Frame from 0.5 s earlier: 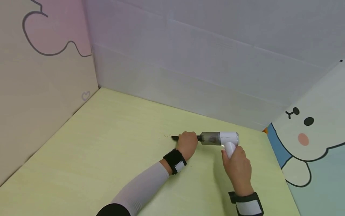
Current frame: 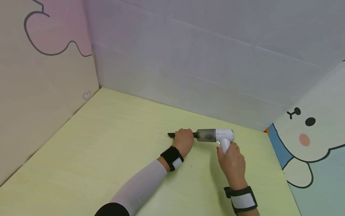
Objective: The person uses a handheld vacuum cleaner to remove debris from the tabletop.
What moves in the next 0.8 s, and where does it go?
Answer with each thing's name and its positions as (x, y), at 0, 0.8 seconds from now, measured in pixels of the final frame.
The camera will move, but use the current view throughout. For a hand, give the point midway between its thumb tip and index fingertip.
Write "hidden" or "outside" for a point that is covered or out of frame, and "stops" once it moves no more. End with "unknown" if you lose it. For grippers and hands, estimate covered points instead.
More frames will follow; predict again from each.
white handheld vacuum cleaner: (209, 136) (202, 135)
left hand: (187, 136) (180, 137)
right hand: (224, 148) (217, 146)

